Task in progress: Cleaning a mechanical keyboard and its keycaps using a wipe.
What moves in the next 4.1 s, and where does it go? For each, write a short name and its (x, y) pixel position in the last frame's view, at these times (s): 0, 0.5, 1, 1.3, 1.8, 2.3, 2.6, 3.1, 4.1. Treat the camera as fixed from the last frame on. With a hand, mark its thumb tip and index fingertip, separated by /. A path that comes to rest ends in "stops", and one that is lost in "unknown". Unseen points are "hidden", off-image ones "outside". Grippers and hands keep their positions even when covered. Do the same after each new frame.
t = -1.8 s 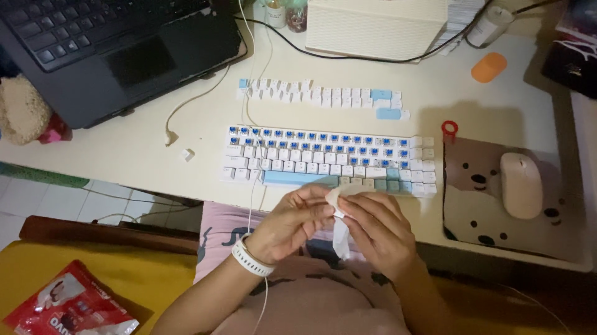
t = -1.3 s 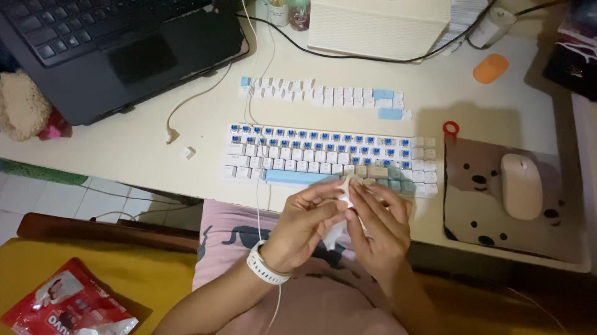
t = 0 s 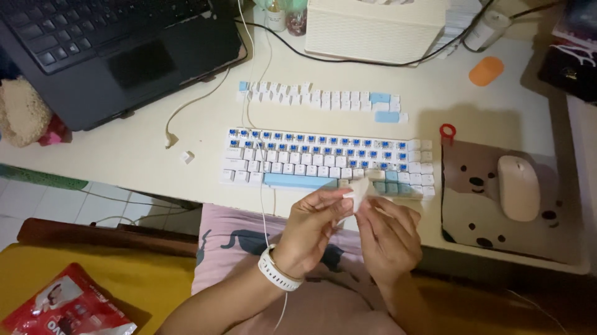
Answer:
white wipe: (359, 195) (360, 220) (358, 224) (401, 230) hidden hidden hidden hidden (381, 206)
small white keycap: (351, 197) (364, 200) (362, 206) (351, 203) (361, 149) (348, 141) (347, 144) (349, 144) (350, 151)
left hand: (344, 203)/(347, 194) (350, 204)/(354, 198) (344, 206)/(349, 198) (339, 205)/(344, 191) (296, 198)/(303, 164) (222, 185)/(234, 168) (220, 177)/(234, 164) (230, 177)/(237, 162) (314, 189)/(307, 162)
right hand: (357, 210)/(366, 200) (370, 211)/(368, 198) (380, 213)/(380, 207) (423, 231)/(421, 212) (363, 163)/(365, 148) (360, 161)/(358, 152) (360, 162)/(357, 153) (366, 174)/(355, 159) (338, 189)/(319, 167)

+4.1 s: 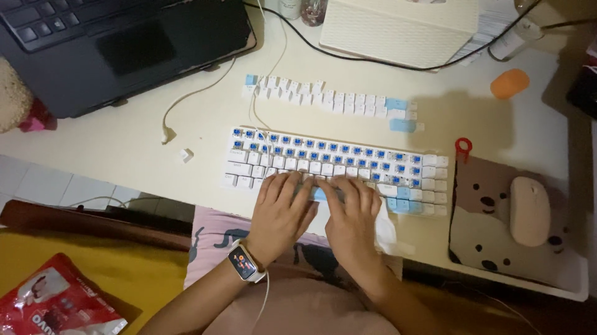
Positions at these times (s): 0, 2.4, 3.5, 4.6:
white wipe: (384, 228) (462, 260) (351, 280) (333, 273)
small white keycap: (185, 155) (196, 169) (336, 245) (337, 239)
left hand: (314, 204)/(309, 176) (198, 176)/(194, 163) (333, 259)/(336, 226) (323, 238)/(334, 231)
right hand: (340, 204)/(322, 181) (497, 305)/(498, 297) (340, 256)/(342, 241) (338, 250)/(344, 224)

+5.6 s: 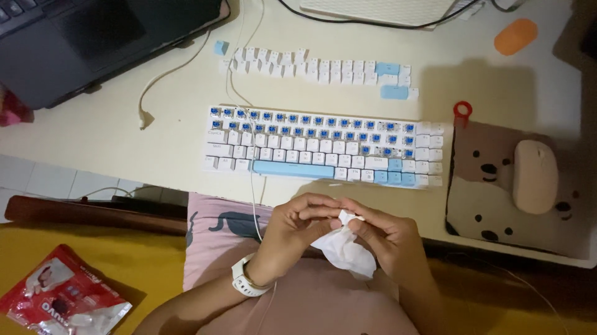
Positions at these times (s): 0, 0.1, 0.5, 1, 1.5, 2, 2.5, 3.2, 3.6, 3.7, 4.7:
white wipe: (347, 249) (348, 250) (345, 247) (343, 248) (348, 242) (358, 252) (358, 237) (347, 248) (347, 247) (346, 253) (344, 240)
small white keycap: (346, 218) (347, 218) (345, 214) (348, 219) (351, 216) (354, 227) (337, 203) (351, 229) (349, 226) (348, 224) (338, 210)
left hand: (335, 226)/(336, 206) (334, 224)/(337, 208) (331, 220)/(329, 198) (339, 226)/(323, 180) (343, 226)/(325, 177) (349, 236)/(337, 189) (334, 216)/(338, 186) (336, 226)/(341, 221) (341, 232)/(347, 226) (345, 233)/(352, 224) (334, 225)/(324, 189)
right hand: (354, 224)/(347, 202) (353, 225)/(348, 203) (344, 227)/(344, 204) (342, 222)/(344, 202) (349, 218)/(347, 204) (367, 222)/(353, 217) (372, 215)/(374, 203) (354, 233)/(349, 217) (354, 222)/(353, 217) (358, 214)/(357, 208) (341, 212)/(343, 197)

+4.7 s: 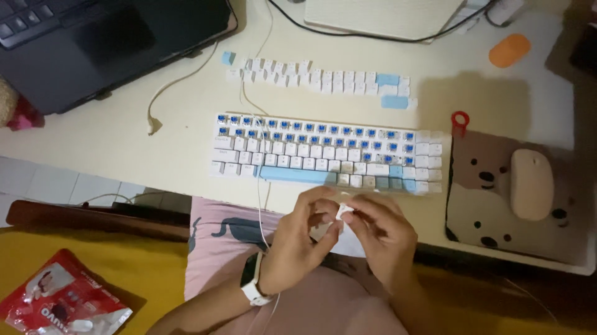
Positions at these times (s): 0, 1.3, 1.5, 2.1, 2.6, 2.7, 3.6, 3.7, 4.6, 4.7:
white wipe: (349, 240) (352, 236) (392, 210) (470, 167) (495, 195) (392, 214) (387, 209) stops
small white keycap: (354, 155) (354, 155) (354, 155) (354, 155) (354, 155) (354, 155) (354, 155) (354, 155) (343, 152) (343, 154)
small white keycap: (343, 211) (340, 208) (302, 169) (269, 164) hidden hidden hidden hidden hidden hidden
red ring keycap puller: (460, 122) (460, 122) (460, 122) (470, 112) (427, 202) (418, 219) (395, 163) (384, 157) (355, 153) (355, 155)
left hand: (339, 226)/(330, 190) (339, 210)/(345, 186) (299, 181)/(305, 156) (271, 171)/(276, 159) (347, 206)/(356, 182) (383, 241)/(395, 205) (349, 195)/(350, 122) (353, 193)/(349, 131) (355, 190)/(345, 137) (355, 191)/(343, 136)
right hand: (346, 214)/(348, 199) (365, 203)/(359, 198) (465, 161)/(452, 159) (461, 119)/(462, 114) (529, 155)/(524, 141) (488, 180)/(482, 164) (402, 140)/(399, 135) (388, 139)/(387, 135) (372, 138)/(366, 142) (373, 139)/(367, 143)

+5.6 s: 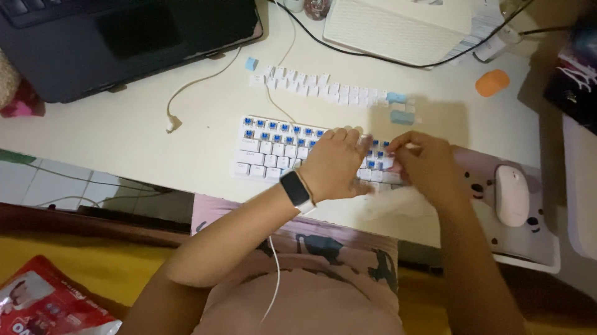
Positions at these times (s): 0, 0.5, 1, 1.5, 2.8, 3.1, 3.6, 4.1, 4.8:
small white keycap: hidden hidden hidden hidden (375, 193) (379, 197) (364, 207) (376, 162) (371, 163)
red ring keycap puller: (396, 165) (388, 163) (391, 165) (418, 160) (400, 205) (403, 211) (385, 218) (400, 168) hidden
left hand: (368, 196)/(363, 142) (367, 182)/(364, 170) (368, 175)/(373, 168) (373, 175)/(369, 170) (370, 194)/(382, 155) (371, 198)/(387, 155) (354, 215)/(365, 189) (334, 186)/(345, 170) (364, 178)/(368, 165)
right hand: (400, 149)/(393, 149) (391, 152)/(383, 154) (391, 146)/(388, 147) (414, 141)/(412, 140) (371, 206)/(385, 186) (369, 212)/(382, 189) (368, 217)/(380, 195) (381, 170)/(383, 154) (381, 169)/(377, 161)

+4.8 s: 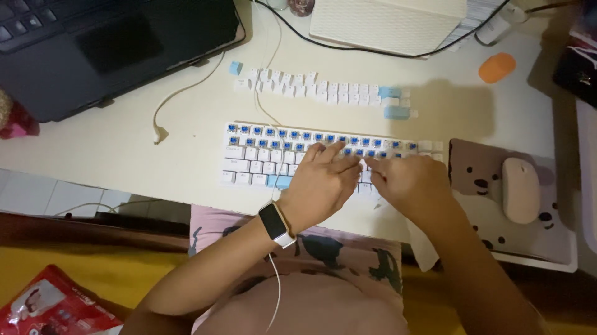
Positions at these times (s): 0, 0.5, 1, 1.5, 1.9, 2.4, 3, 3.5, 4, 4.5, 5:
white wipe: (422, 245) (422, 245) (422, 245) (422, 245) (422, 245) (422, 245) (422, 245) (422, 245) (422, 245) (438, 246) (369, 231)
red ring keycap puller: hidden hidden (474, 246) (463, 245) (455, 248) (487, 215) (459, 183) stops
long light blue Enter keycap: (396, 113) (396, 113) (396, 113) (396, 113) (396, 113) (396, 113) (396, 113) (395, 123) (412, 187) (374, 232) hidden
left hand: (354, 181)/(358, 168) (352, 184)/(362, 160) (359, 195)/(363, 167) (365, 203)/(365, 165) (374, 206)/(373, 162) (348, 162)/(346, 115) (389, 120)/(398, 105) (382, 128)/(400, 108) (400, 197)/(400, 154) (367, 242)/(359, 198) (342, 258)/(345, 219)
right hand: (374, 170)/(369, 162) (401, 172)/(394, 152) (483, 226)/(482, 213) (475, 229)/(472, 215) (469, 234)/(464, 220) (495, 223)/(490, 202) (498, 153)/(496, 141) (528, 233)/(525, 213) (510, 243)/(520, 207) (449, 216)/(459, 188) (358, 266)/(357, 241)

